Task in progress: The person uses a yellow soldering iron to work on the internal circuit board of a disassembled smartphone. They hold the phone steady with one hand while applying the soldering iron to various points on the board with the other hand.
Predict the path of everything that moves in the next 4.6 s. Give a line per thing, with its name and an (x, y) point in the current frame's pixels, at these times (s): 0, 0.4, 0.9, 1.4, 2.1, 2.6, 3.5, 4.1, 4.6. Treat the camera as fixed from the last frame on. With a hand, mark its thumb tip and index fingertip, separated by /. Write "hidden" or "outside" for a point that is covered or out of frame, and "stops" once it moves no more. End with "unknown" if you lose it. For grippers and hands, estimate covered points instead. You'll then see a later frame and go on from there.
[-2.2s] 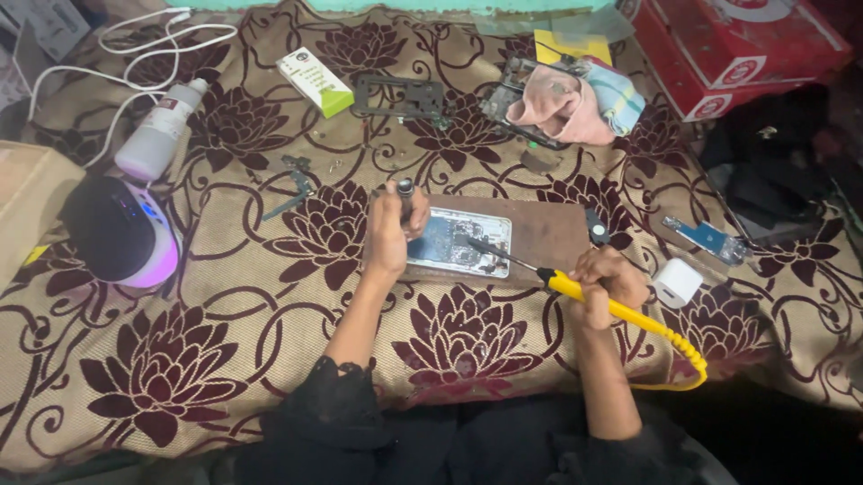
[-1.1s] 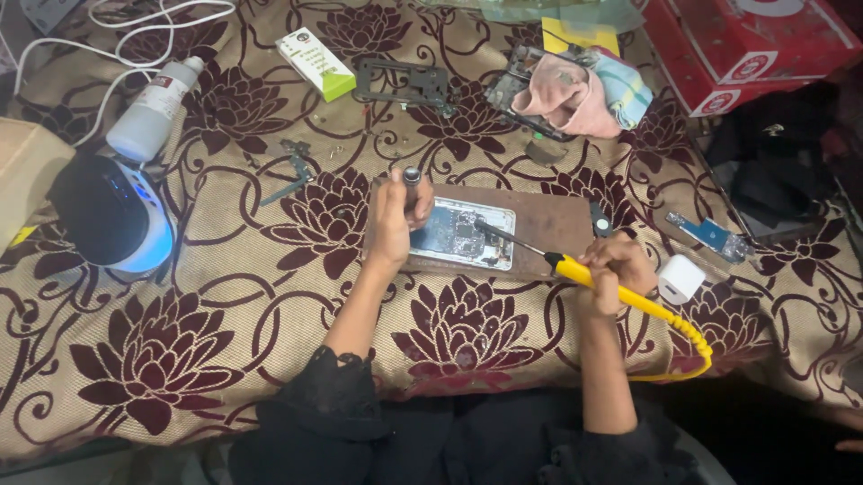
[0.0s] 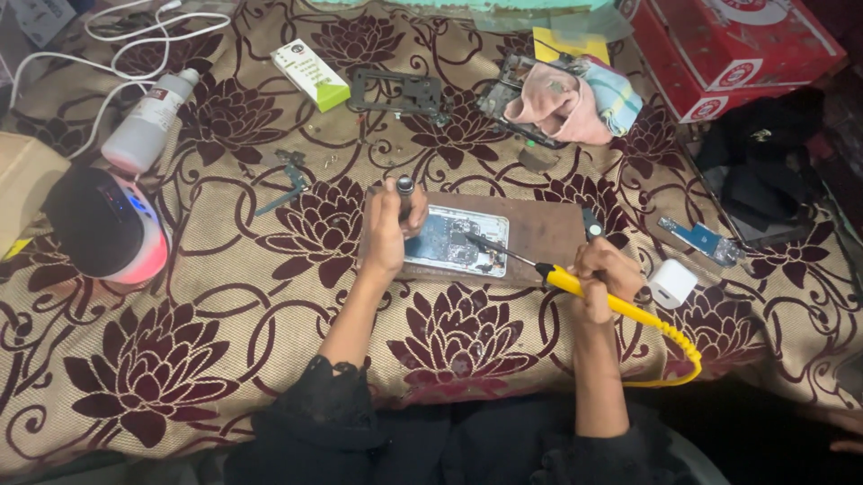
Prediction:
right hand: (591, 278)/(587, 272) (601, 276)/(599, 270) (594, 276)/(593, 272) (584, 287)/(579, 277) (590, 280)/(587, 273) (584, 278)/(577, 274) (579, 274)/(575, 276) (575, 278)/(572, 278) (573, 280)/(568, 274)

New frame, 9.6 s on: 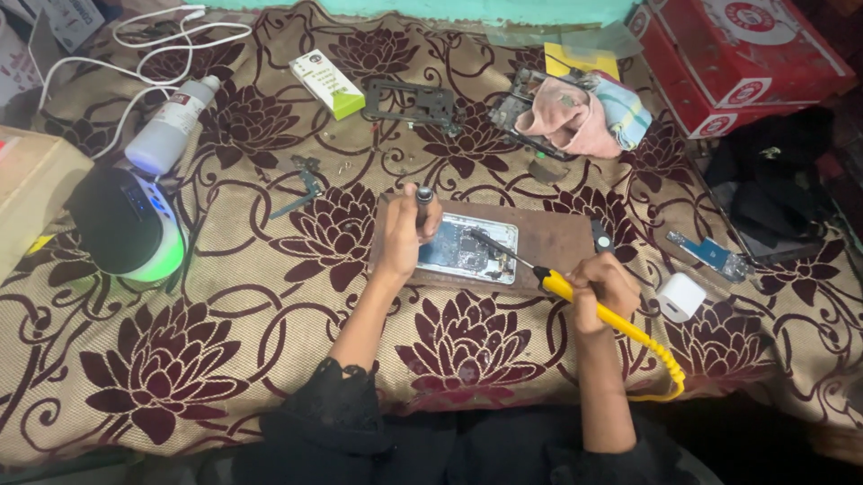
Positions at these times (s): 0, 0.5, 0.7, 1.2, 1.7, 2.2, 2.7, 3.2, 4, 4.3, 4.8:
yellow soldering iron: (564, 287) (559, 291) (559, 291) (557, 290) (561, 292) (563, 289) (564, 289) (566, 285) (570, 285) (583, 278) (586, 257)
dark metal screwdriver: (422, 207) (425, 207) (424, 207) (425, 207) (424, 208) (429, 208) (429, 211) (417, 210) (406, 205) stops
left hand: (404, 192)/(424, 229) (407, 189)/(426, 228) (405, 189)/(425, 228) (408, 190)/(427, 229) (406, 189)/(427, 230) (408, 191)/(428, 232) (401, 192)/(425, 236) (391, 192)/(416, 234) (375, 195)/(408, 231) (376, 192)/(407, 230) (378, 188)/(409, 229)
right hand: (588, 280)/(581, 276) (578, 285)/(574, 283) (579, 290)/(574, 284) (580, 287)/(575, 281) (584, 289)/(580, 281) (584, 283)/(580, 275) (585, 284)/(579, 278) (587, 282)/(580, 273) (594, 275)/(580, 277) (598, 262)/(599, 258) (574, 264)/(591, 245)

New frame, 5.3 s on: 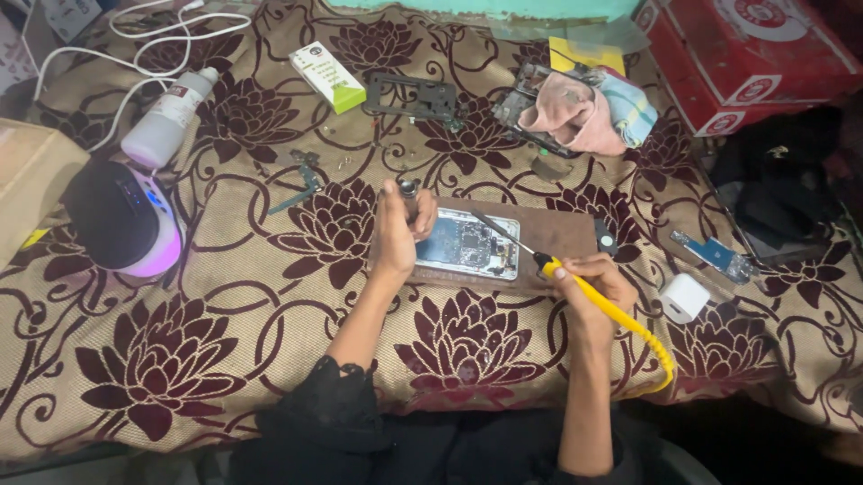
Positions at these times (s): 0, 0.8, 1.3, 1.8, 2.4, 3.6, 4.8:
yellow soldering iron: (564, 276) (556, 279) (549, 288) stops
dark metal screwdriver: (410, 201) (418, 204) (417, 202) (417, 205) (417, 199) (431, 202) (422, 215)
left hand: (381, 187)/(412, 227) (396, 200)/(420, 231) (394, 200)/(419, 232) (395, 200)/(417, 232) (407, 205)/(423, 230) (435, 203)/(459, 196) (412, 211)/(415, 240)
right hand: (561, 271)/(567, 269) (552, 274)/(559, 276) (540, 282)/(550, 285) (540, 286)/(549, 288) stops

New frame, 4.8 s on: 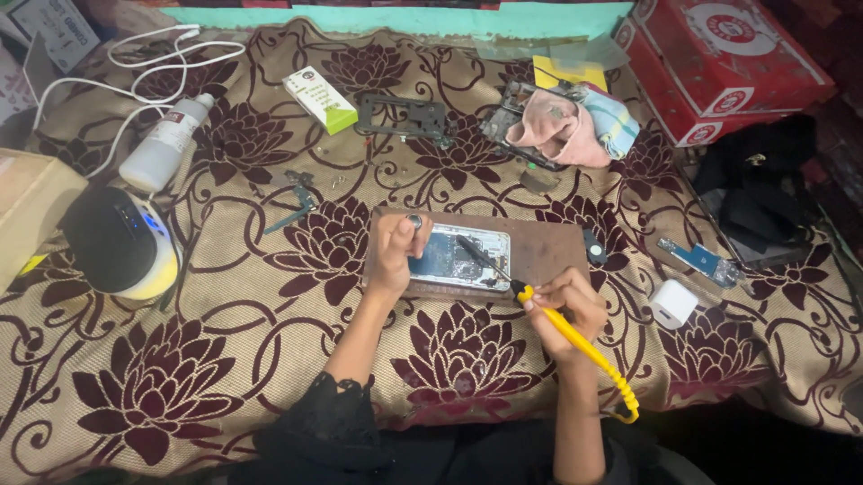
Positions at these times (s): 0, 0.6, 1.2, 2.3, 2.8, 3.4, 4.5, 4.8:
dark metal screwdriver: (414, 229) (408, 225) (386, 217) (391, 220) (398, 219) (404, 225) stops
left hand: (404, 226)/(408, 254) (395, 220)/(406, 251) (371, 210)/(388, 243) (376, 214)/(390, 251) (382, 207)/(395, 241) (391, 214)/(401, 248) (390, 202)/(408, 249) (397, 204)/(410, 250)

